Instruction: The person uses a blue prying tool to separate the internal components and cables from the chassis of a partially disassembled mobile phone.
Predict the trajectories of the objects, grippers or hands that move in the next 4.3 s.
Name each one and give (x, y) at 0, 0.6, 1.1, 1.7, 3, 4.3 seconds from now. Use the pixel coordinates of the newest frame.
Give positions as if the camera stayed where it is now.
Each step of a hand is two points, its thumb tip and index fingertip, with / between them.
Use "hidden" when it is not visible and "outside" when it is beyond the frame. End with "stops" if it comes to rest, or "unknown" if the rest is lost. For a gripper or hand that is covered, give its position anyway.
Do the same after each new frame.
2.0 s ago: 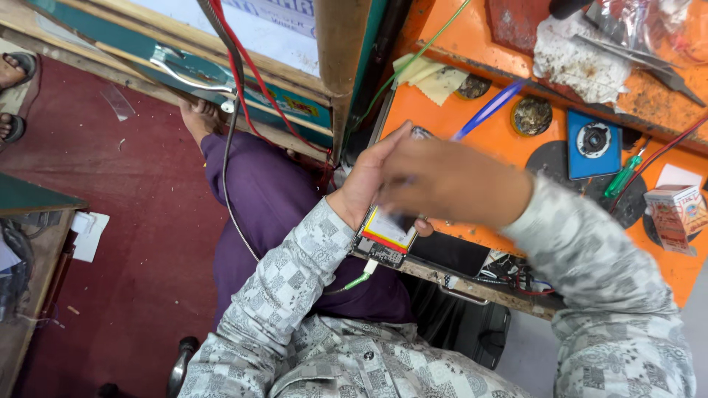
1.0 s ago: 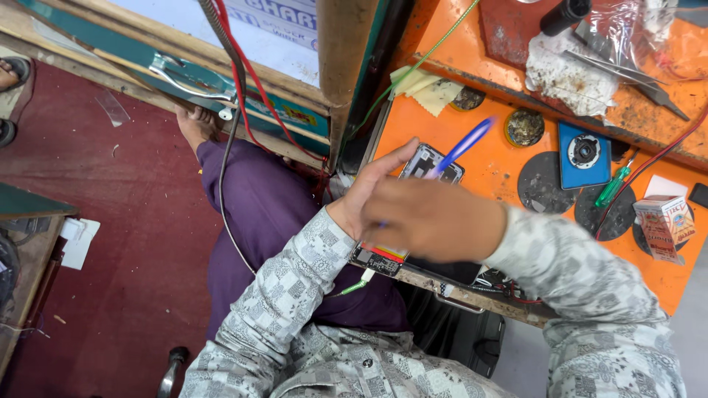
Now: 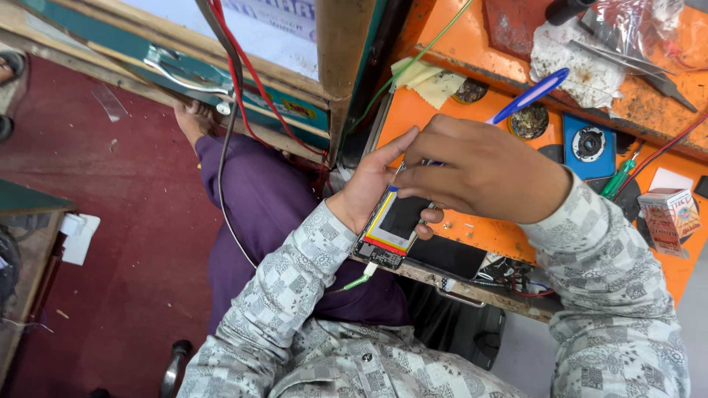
blue toothbrush-like prying tool: (479, 129) (439, 176) (448, 156) (430, 167) (433, 160) (445, 156)
right hand: (421, 208)/(403, 188) (409, 242)/(380, 232) (420, 235)/(386, 222) (417, 244)/(386, 226) (403, 236)/(377, 231) (413, 226)/(378, 222)

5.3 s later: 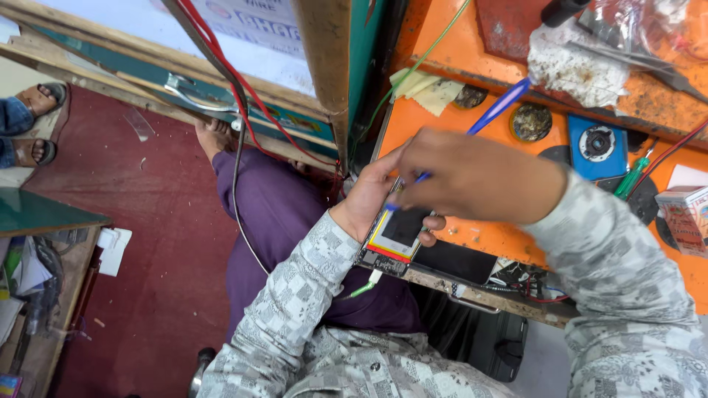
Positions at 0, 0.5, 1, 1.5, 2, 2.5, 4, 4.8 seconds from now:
blue toothbrush-like prying tool: (458, 143) (479, 126) (465, 129) (449, 146) (437, 156) (467, 119) (436, 167) (476, 128)
left hand: (411, 142)/(442, 175) (408, 143)/(454, 172) (401, 129)/(458, 180) (397, 135)/(448, 173) (389, 141)/(436, 161) (394, 131)/(451, 180) (383, 139)/(439, 170) (383, 140)/(446, 202)
right hand: (428, 215)/(397, 211) (436, 197)/(411, 183) (432, 212)/(402, 197) (425, 218)/(397, 204) (407, 232)/(395, 222) (419, 203)/(404, 189) (422, 243)/(383, 229) (428, 205)/(410, 195)

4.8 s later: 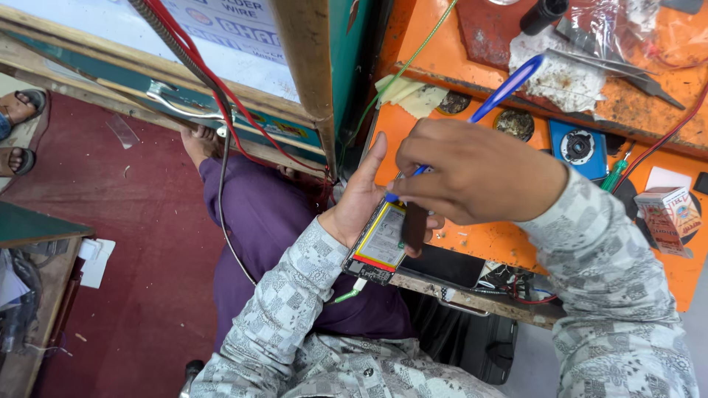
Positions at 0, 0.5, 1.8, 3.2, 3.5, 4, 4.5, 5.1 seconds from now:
opened smartphone with exposed battery: (393, 220) (394, 221) (393, 221) (407, 239) (391, 226) (403, 217) (397, 226) (397, 224)
blue toothbrush-like prying tool: (465, 127) (435, 163) (464, 131) (447, 151) (448, 140) (487, 117) (432, 171) (431, 170)
left hand: (373, 140)/(437, 201) (382, 135)/(434, 163) (371, 142)/(429, 190) (392, 138)/(454, 172) (368, 151)/(414, 157) (385, 134)/(448, 185) (376, 141)/(435, 167) (379, 138)/(430, 173)
right hand: (419, 204)/(401, 194) (398, 236)/(378, 227) (418, 209)/(401, 193) (405, 225)/(402, 215) (411, 210)/(404, 199) (438, 186)/(419, 177) (409, 243)/(379, 230) (408, 245)/(379, 232)

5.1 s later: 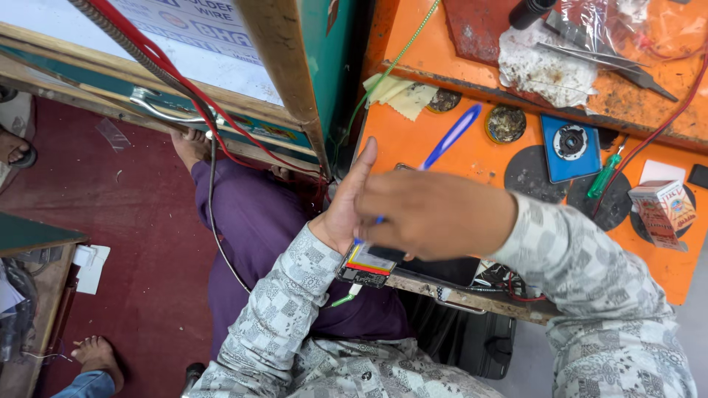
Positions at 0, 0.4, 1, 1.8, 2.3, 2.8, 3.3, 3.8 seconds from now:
blue toothbrush-like prying tool: (418, 174) (439, 154) (587, 121) (462, 127) (470, 118) (466, 128) (496, 194) (448, 243)
left hand: (366, 140)/(420, 173) (364, 137)/(427, 175) (365, 141)/(445, 200) (368, 138)/(443, 200) (363, 141)/(439, 201) (353, 139)/(417, 174) (374, 190)/(421, 187) (389, 175)/(409, 156)
right hand: (398, 251)/(367, 239) (406, 235)/(381, 225) (487, 176)/(486, 152) (409, 209)/(377, 202) (412, 200)/(392, 188) (406, 185)/(397, 167) (440, 189)/(435, 169) (430, 222)/(436, 211)

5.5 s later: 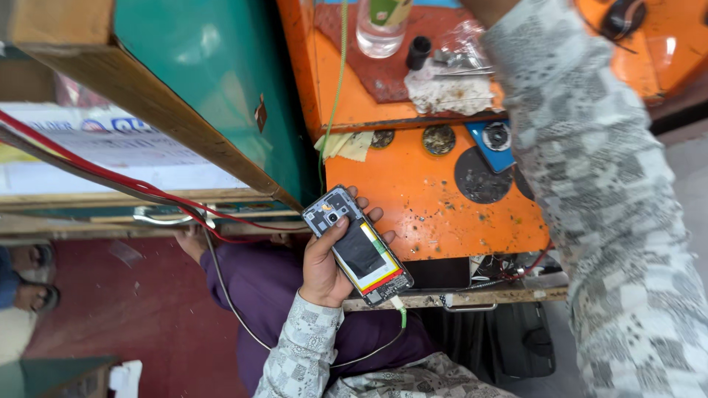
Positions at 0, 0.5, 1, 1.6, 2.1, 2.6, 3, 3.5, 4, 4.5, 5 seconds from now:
opened smartphone with exposed battery: (357, 245) (352, 236) (347, 236) (336, 243) (329, 258) (340, 271) (347, 258) (351, 224) (351, 230) (355, 229) (357, 225)
blue toothbrush-like prying tool: hidden hidden (439, 136) (409, 263) (420, 267) (438, 293) (440, 282) (459, 250) (452, 261) (448, 247) (445, 237)
left hand: (345, 221)/(353, 190) (352, 229)/(350, 189) (334, 223)/(340, 184) (309, 227)/(339, 202) (293, 253)/(323, 222) (302, 253)/(340, 224) (299, 235)/(344, 205) (329, 207)/(341, 185) (329, 210)/(347, 195) (342, 213)/(352, 197) (350, 210)/(356, 194)

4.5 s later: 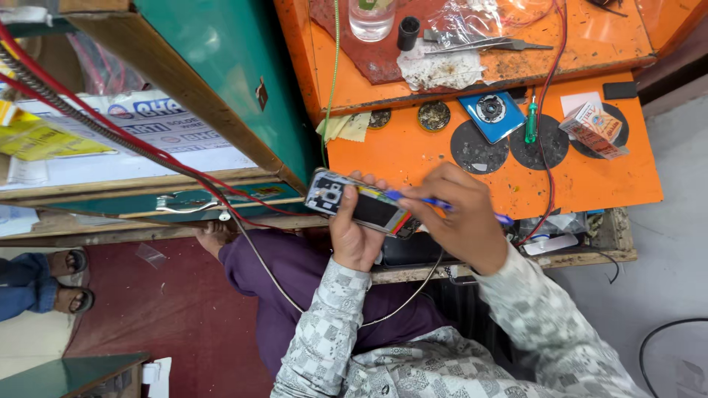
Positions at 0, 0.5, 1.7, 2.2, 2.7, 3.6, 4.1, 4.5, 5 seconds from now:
blue toothbrush-like prying tool: (448, 207) (444, 198) (443, 208) (458, 217) (439, 200) (463, 201) (435, 199) (436, 189) (434, 185)
left hand: (350, 188)/(358, 175) (357, 186)/(362, 173) (367, 184)/(371, 171) (356, 181)/(364, 168) (356, 181)/(362, 170) (357, 186)/(366, 175) (354, 187)/(365, 176) (367, 188)/(374, 177) (365, 189)/(368, 177)
right hand: (402, 205)/(407, 191) (396, 199)/(398, 182) (400, 208)/(402, 193) (419, 211)/(421, 195) (402, 192)/(403, 176) (430, 187)/(438, 172) (400, 198)/(399, 175) (398, 197)/(396, 184) (397, 198)/(394, 184)

